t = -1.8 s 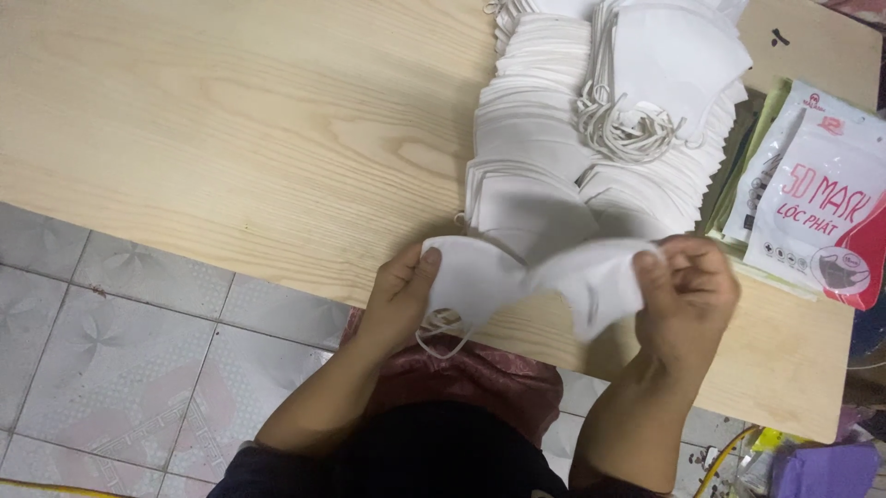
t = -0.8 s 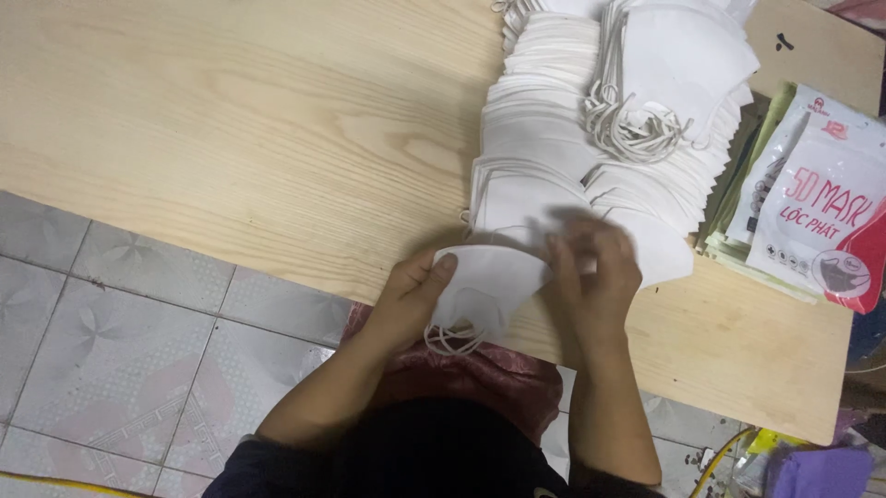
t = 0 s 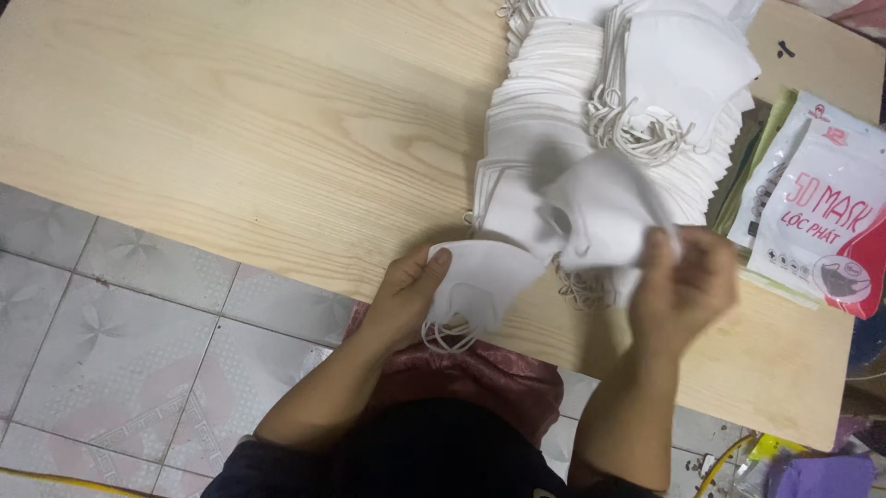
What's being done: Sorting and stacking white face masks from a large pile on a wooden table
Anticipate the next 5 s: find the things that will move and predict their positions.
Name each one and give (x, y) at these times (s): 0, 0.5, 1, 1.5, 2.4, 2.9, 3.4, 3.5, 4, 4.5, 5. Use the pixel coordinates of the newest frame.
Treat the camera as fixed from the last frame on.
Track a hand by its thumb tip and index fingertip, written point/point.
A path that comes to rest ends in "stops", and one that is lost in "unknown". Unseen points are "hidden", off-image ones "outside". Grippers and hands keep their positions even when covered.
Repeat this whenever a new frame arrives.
stack of white face masks: (482, 282) (490, 289) (486, 280) (483, 283) (490, 287) (502, 283) (502, 282) (498, 282) (508, 284) (498, 281) (502, 280)
white face mask: (609, 208) (501, 290) hidden hidden hidden hidden hidden hidden hidden hidden hidden
white face mask: hidden (537, 206) (534, 205) (564, 203) (501, 288) hidden hidden hidden hidden hidden hidden
white face mask: hidden hidden hidden hidden (572, 196) (568, 199) (635, 225) (618, 259) (516, 285) hidden hidden
white face mask: hidden hidden hidden hidden hidden hidden hidden hidden (544, 204) (535, 203) (642, 204)
left hand: (445, 253)/(464, 260) (457, 249)/(485, 259) (453, 260)/(472, 259) (449, 260)/(468, 261) (457, 252)/(479, 257) (465, 259)/(483, 258) (469, 254)/(486, 254) (471, 254)/(487, 253) (488, 253)/(502, 247) (469, 259)/(481, 251) (471, 256)/(486, 243)
right hand: (660, 228)/(670, 235) (541, 275)/(549, 270) (553, 216)/(584, 201) (601, 205)/(613, 201) (540, 267)/(546, 262) (584, 208)/(625, 179) (687, 230)/(708, 231) (662, 247)/(685, 243) (545, 267)/(552, 262) (562, 215)/(579, 201) (691, 224)/(696, 228)

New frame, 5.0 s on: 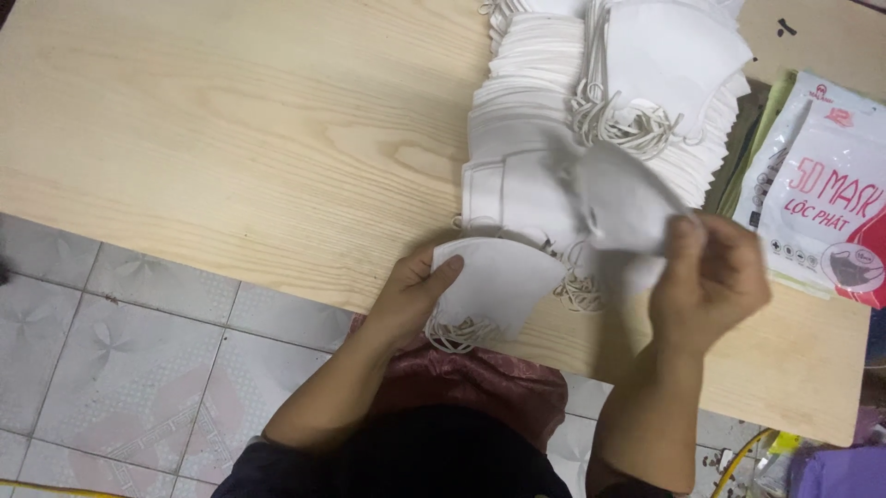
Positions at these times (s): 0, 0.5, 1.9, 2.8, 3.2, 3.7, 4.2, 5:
white face mask: (630, 201) (509, 289) hidden hidden hidden hidden hidden hidden
white face mask: (537, 194) (537, 194) (517, 288) hidden hidden hidden hidden hidden
white face mask: hidden hidden (524, 198) (531, 201) (576, 205) (531, 280) hidden hidden
white face mask: hidden hidden hidden hidden hidden (538, 197) (538, 197) (515, 284)
right hand: (682, 219)/(688, 223) (550, 270)/(554, 260) (560, 266)/(564, 259) (575, 208)/(592, 207) (641, 210)/(646, 209) (591, 261)/(590, 256) (570, 225)/(587, 225) (553, 259)/(566, 253)

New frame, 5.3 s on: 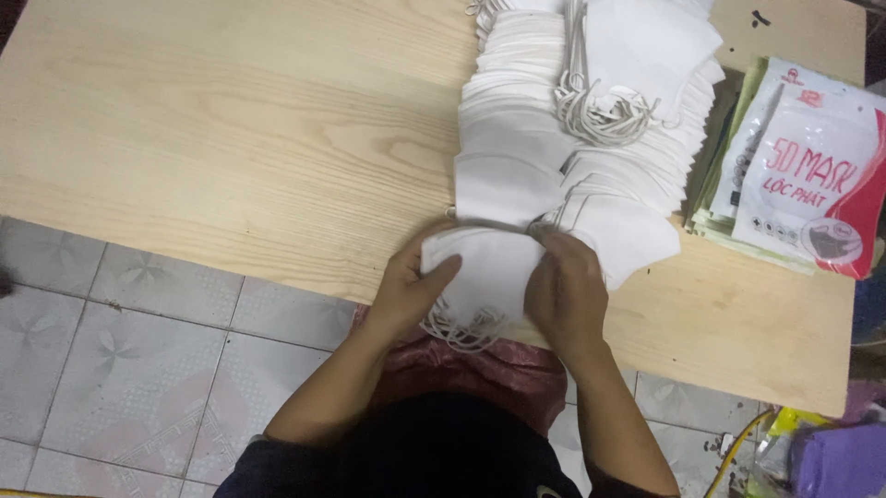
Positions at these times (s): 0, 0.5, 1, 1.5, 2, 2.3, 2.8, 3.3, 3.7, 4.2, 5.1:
stack of white face masks: (482, 274) (491, 332) (503, 292) (517, 303) (493, 292) (475, 290) (474, 270) (454, 291) (460, 302) (469, 305) (476, 300)
left hand: (455, 253)/(455, 221) (463, 275)/(471, 255) (457, 253)/(487, 230) (472, 282)/(491, 239) (481, 257)/(488, 245) (458, 290)/(463, 245) (431, 263)/(439, 203) (418, 224)/(428, 243) (429, 231)/(440, 256) (441, 233)/(449, 259) (445, 231)/(448, 258)
right hand: (543, 252)/(539, 232) (510, 322)/(514, 286) (493, 294)/(498, 271) (530, 287)/(524, 267) (514, 289)/(506, 277) (579, 281)/(578, 254) (490, 274)/(502, 247) (496, 298)/(491, 271) (486, 306)/(483, 285) (491, 320)/(494, 284) (502, 303)/(500, 273)

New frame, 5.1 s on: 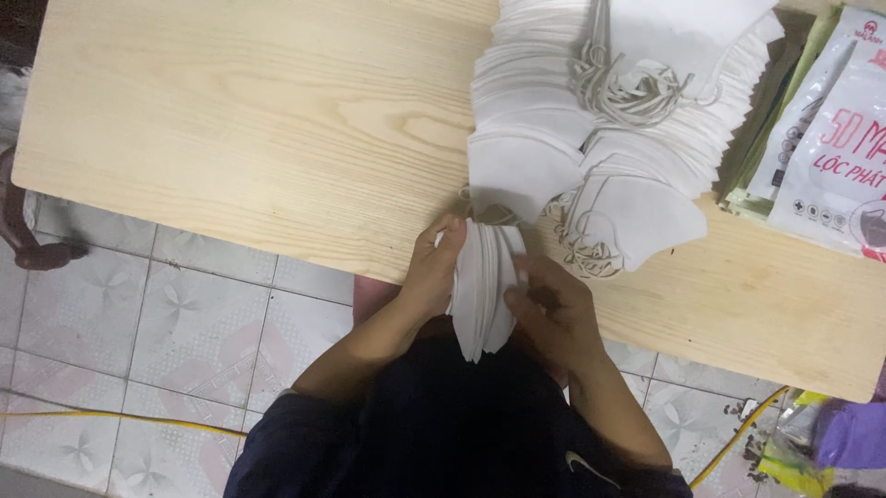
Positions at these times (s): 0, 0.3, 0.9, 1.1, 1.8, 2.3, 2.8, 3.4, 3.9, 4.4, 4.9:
stack of white face masks: (486, 286) (488, 290) (491, 290) (490, 291) (494, 291) (494, 288) (494, 288) (494, 284) (493, 282) (510, 253) (492, 269)
left hand: (458, 216)/(461, 241) (461, 220)/(468, 243) (464, 215)/(474, 237) (464, 217)/(474, 237) (466, 217)/(477, 239) (461, 217)/(472, 239) (464, 220)/(475, 240) (463, 215)/(475, 236) (468, 216)/(480, 228) (473, 296)/(478, 233) (490, 277)/(491, 231)
right hand: (510, 293)/(510, 262) (505, 300)/(508, 269) (507, 285)/(502, 266) (499, 297)/(504, 267) (504, 300)/(506, 268) (516, 291)/(510, 267) (514, 286)/(506, 259) (521, 284)/(513, 257) (526, 281)/(532, 233) (540, 275)/(574, 243) (494, 273)/(526, 217)

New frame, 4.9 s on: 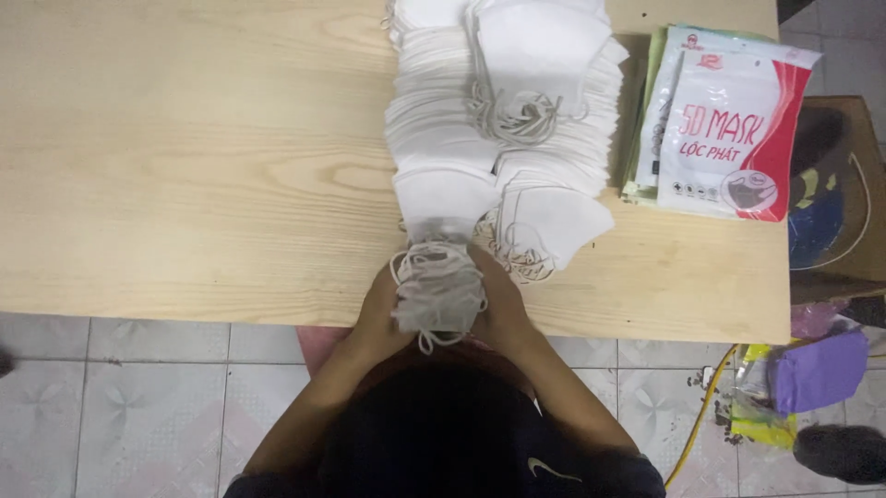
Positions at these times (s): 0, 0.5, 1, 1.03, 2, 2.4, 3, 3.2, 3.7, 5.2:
stack of white face masks: (439, 290) (381, 252) (361, 251) (357, 250) (406, 310) (474, 273) (412, 264) (410, 277) (418, 270) hidden
red and white 5D mask pouch: (730, 136) (729, 132) (710, 122) (689, 137) (292, 235) (317, 223) (302, 241) (311, 254) (335, 252) (384, 294)
left hand: (439, 298)/(430, 256) (382, 270)/(371, 249) (362, 264)/(360, 255) (356, 264)/(354, 256) (397, 336)/(396, 289) (369, 295)/(356, 248) (340, 279)/(338, 266) (353, 278)/(351, 270) (381, 294)/(381, 271) (343, 289)/(343, 287)
right hand: (442, 294)/(460, 237) (681, 227)/(713, 176) (728, 180)/(729, 163) (701, 185)/(705, 159) (422, 322)/(402, 260) (481, 285)/(479, 240) (429, 275)/(431, 235) (414, 285)/(416, 248) (404, 275)/(411, 253) (446, 250)/(443, 236)

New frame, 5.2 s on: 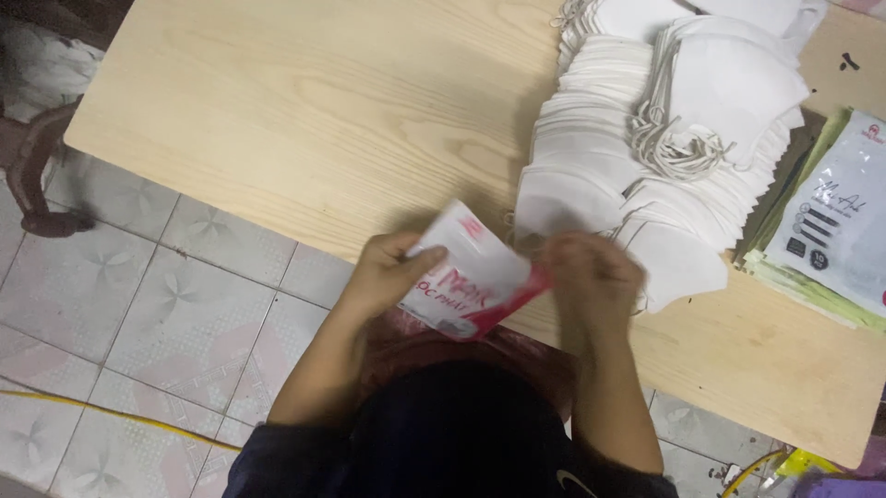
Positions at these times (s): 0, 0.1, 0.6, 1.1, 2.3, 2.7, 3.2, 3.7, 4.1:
red and white 5D mask pouch: (467, 277) (476, 270) (503, 272) (514, 222) (263, 51) stops
white face mask: (678, 264) (678, 264) (678, 264) (678, 264) (678, 264) (676, 254) (654, 302) (586, 300) (584, 298)
white face mask: hidden hidden hidden hidden hidden hidden (667, 247) (650, 256) (657, 266)
left hand: (443, 258)/(442, 256) (437, 248)/(437, 246) (453, 237)/(469, 237) (469, 303)/(445, 225) (307, 119)/(312, 63) (532, 283)/(543, 269) (546, 269)/(564, 247) (563, 262)/(584, 250) (555, 259)/(578, 251)
right hand: (555, 255)/(556, 241) (562, 263)/(588, 210) (558, 249)/(552, 240) (562, 201)/(553, 199) (707, 281)/(722, 268) (679, 264)/(731, 242) (684, 307)/(700, 308) (663, 265)/(715, 248) (696, 274)/(710, 285)

